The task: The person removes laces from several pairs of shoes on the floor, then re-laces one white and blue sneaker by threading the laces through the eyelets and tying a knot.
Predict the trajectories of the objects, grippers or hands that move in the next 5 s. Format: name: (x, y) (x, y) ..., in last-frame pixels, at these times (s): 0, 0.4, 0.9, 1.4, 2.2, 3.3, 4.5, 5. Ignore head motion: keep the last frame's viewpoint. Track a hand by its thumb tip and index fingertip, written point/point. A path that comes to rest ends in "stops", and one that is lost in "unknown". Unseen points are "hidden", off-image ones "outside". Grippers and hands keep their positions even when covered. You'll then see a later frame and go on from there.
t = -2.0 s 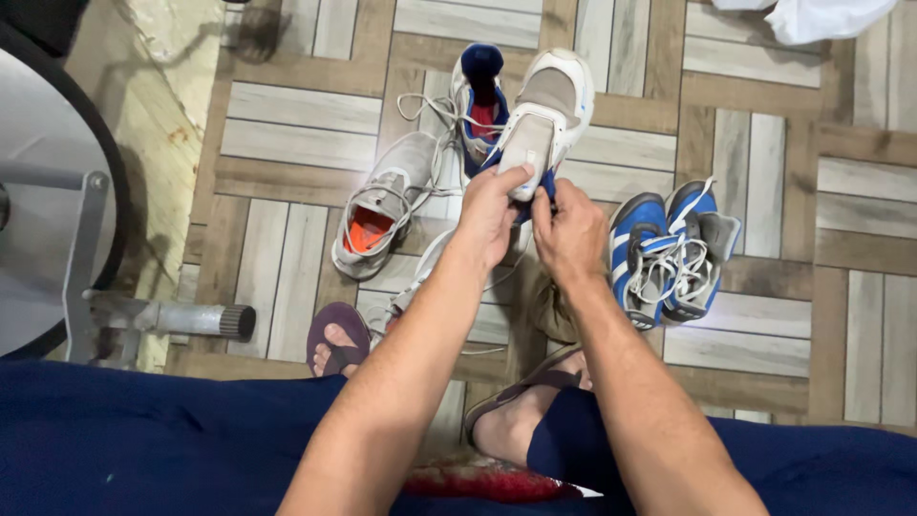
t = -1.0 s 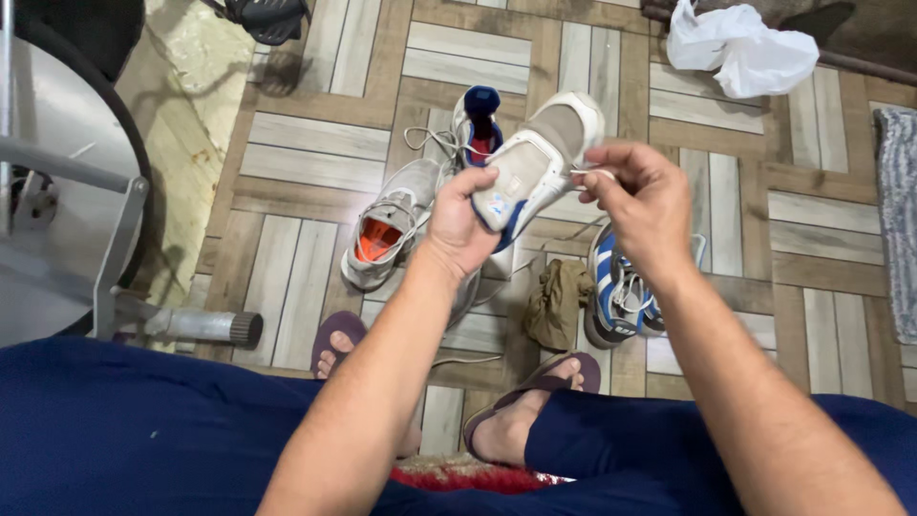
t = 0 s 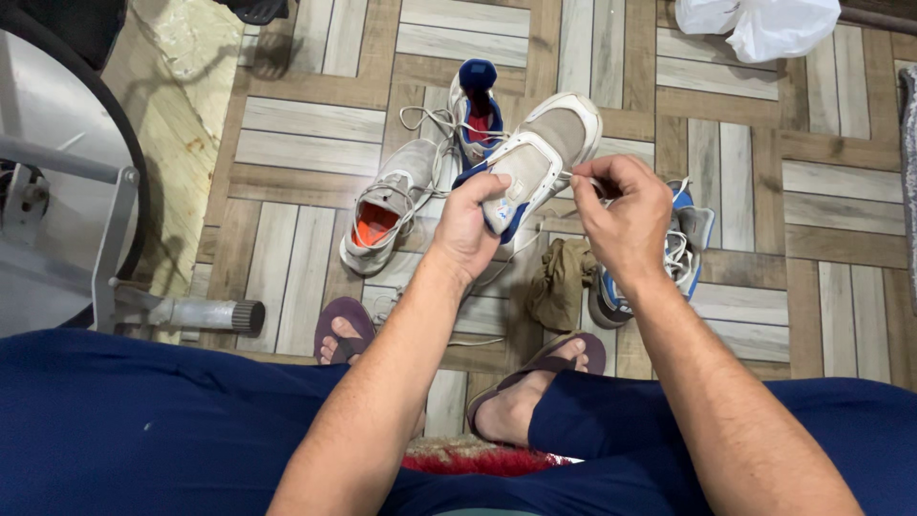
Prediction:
white and blue sneaker with beige mesh toe: (532, 163) (516, 177) (513, 185) (503, 190) (498, 194) (500, 187) (532, 149) (530, 149)
white shoelace: (560, 178) (568, 164) (554, 190) (546, 188) (546, 195) (549, 189) (555, 165) (551, 169)
left hand: (500, 177)/(522, 163) (498, 163)/(515, 162) (517, 165)/(526, 168) (528, 177)/(513, 169) (491, 157)/(483, 163) (511, 166)/(514, 175) (504, 166)/(521, 151) (510, 171)/(521, 154)
right hand: (579, 176)/(584, 173) (589, 165)/(591, 164) (584, 164)/(586, 162) (572, 171)/(575, 170) (606, 167)/(608, 167) (585, 165)/(585, 164) (569, 164)/(575, 164) (564, 166)/(573, 167)

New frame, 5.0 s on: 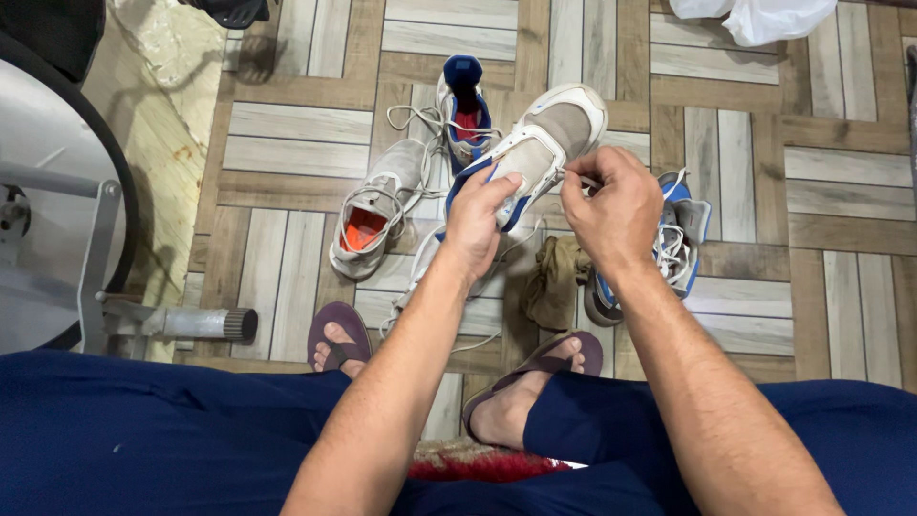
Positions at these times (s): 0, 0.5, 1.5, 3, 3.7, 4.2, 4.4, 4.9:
white and blue sneaker with beige mesh toe: (533, 155) (533, 157) (516, 157) (495, 171) (493, 166) (491, 166) (490, 165) (499, 175)
white shoelace: (556, 176) (558, 176) (549, 172) (527, 192) (526, 185) (532, 179) (528, 178) (533, 184)
left hand: (513, 178)/(525, 160) (528, 184)/(542, 166) (505, 180)/(513, 159) (483, 191)/(489, 169) (487, 183)/(492, 167) (490, 186)/(489, 170) (496, 188)/(494, 169) (507, 182)/(511, 170)
right hand: (569, 173)/(579, 174) (572, 170)/(572, 169) (541, 174)/(562, 164) (702, 107)/(723, 108) (530, 175)/(547, 189) (518, 184)/(550, 160) (519, 184)/(533, 161) (526, 190)/(538, 179)

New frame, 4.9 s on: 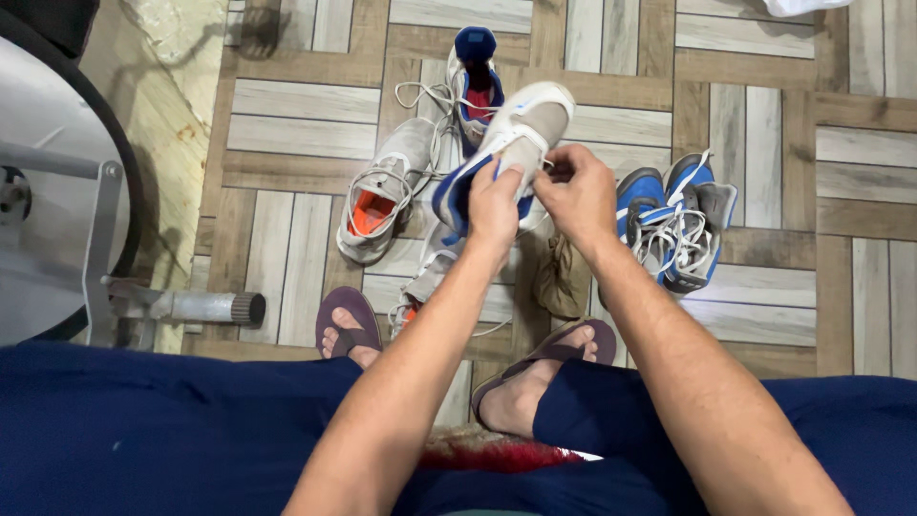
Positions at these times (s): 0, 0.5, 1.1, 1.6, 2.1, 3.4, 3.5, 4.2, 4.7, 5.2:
white and blue sneaker with beige mesh toe: (507, 155) (521, 178) (511, 168) (508, 180) (506, 187) (501, 184) (502, 182) (492, 189) (494, 196) (497, 198)
white shoelace: (545, 165) (549, 184) (538, 179) (537, 196) (535, 206) (525, 185) (526, 184) (520, 189) (519, 229) (517, 239)
left hand: (516, 164)/(521, 148) (534, 175)/(532, 171) (528, 175)/(528, 171) (523, 186)/(525, 192) (526, 205)/(531, 201) (517, 188)/(514, 188) (520, 186)/(513, 186) (508, 192)/(502, 197) (508, 198)/(505, 201) (503, 200)/(499, 200)
right hand: (537, 172)/(550, 160) (544, 192)/(559, 191) (536, 180)/(545, 191) (541, 188)/(546, 195) (543, 200)/(546, 203) (530, 187)/(537, 194) (529, 187)/(536, 194) (521, 193)/(539, 205) (531, 214)/(517, 161) (514, 226)/(519, 167)

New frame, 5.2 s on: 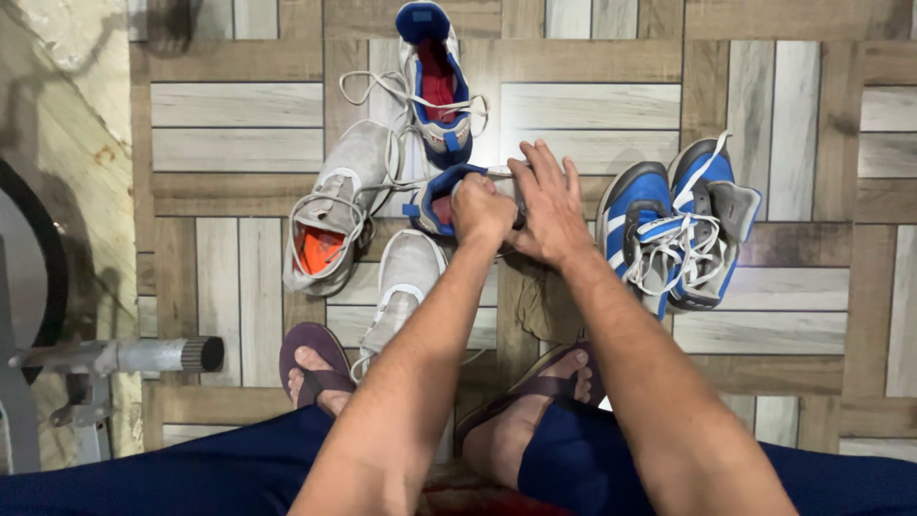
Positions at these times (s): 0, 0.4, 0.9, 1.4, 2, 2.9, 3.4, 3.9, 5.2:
white and blue sneaker with beige mesh toe: (487, 195) (490, 194) (501, 201) (483, 200) (490, 214) (501, 208) (495, 203) (489, 204) (489, 208)
white shoelace: (512, 238) (510, 245) (510, 247) (500, 216) (531, 209) (537, 211) (517, 196) (510, 193) (517, 201)
left hand: (495, 192)/(490, 192) (492, 193)/(487, 189) (487, 178)/(485, 172) (482, 227)/(491, 215) (489, 231)/(502, 227) (491, 186)/(502, 166) (511, 172)/(514, 170) stops
right hand: (508, 233)/(513, 160) (519, 213)/(517, 200) (524, 216)/(528, 212) (503, 200)/(521, 196) (532, 157)/(533, 164) (557, 162)/(556, 156) (526, 189)/(526, 190) (522, 188)/(523, 190) (541, 188)/(541, 180)

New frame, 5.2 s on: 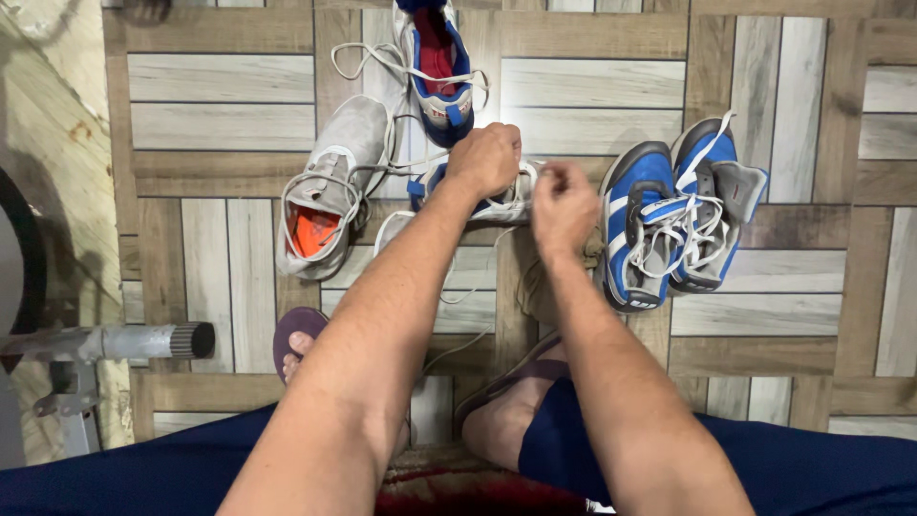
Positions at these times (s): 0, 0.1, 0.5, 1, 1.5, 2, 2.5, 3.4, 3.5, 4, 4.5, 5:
white shoelace: (517, 186) (513, 184) (508, 166) (512, 160) (531, 193) (515, 175) (553, 163) (574, 158) (578, 160) (544, 184) (528, 181) (523, 181)
left hand: (509, 149)/(513, 151) (507, 145)/(510, 146) (489, 121)/(490, 122) (506, 131)/(499, 128) (508, 167)/(501, 153) (509, 163)/(507, 160) (504, 183)/(493, 179) (501, 221)/(508, 222) (500, 219)/(508, 221) (507, 186)/(508, 184) (517, 185)/(509, 182) (517, 185)/(510, 183)
right hand: (542, 172)/(542, 165) (545, 177)/(546, 158) (535, 180)/(536, 160) (518, 179)/(524, 186) (547, 195)/(546, 205) (510, 195)/(519, 199) (583, 88)/(581, 90) (620, 51)/(620, 60) (637, 51)/(637, 60) (549, 166)/(546, 156) (539, 169)/(537, 164) (535, 171)/(532, 167)

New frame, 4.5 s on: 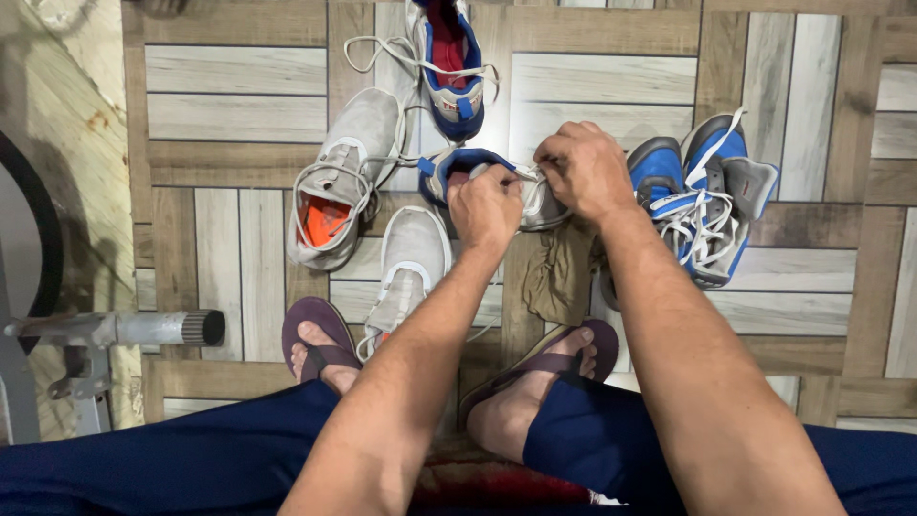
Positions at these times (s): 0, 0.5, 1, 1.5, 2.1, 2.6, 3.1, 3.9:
white shoelace: (533, 178) (528, 178) (526, 175) (526, 175) (530, 170) (541, 168) (526, 183) (507, 182)
left hand: (521, 182)/(513, 179) (521, 182)/(515, 180) (518, 174)/(511, 176) (517, 173)/(509, 177) (512, 171)/(507, 174) (520, 179)/(507, 181) (491, 200)/(486, 200) (450, 187)/(450, 192)
right hand: (543, 166)/(541, 161) (540, 168)/(537, 164) (538, 175)/(530, 164) (535, 173)/(530, 163) (553, 168)/(544, 148) (537, 218)/(552, 181) (537, 213)/(553, 171) (562, 190)/(560, 182)

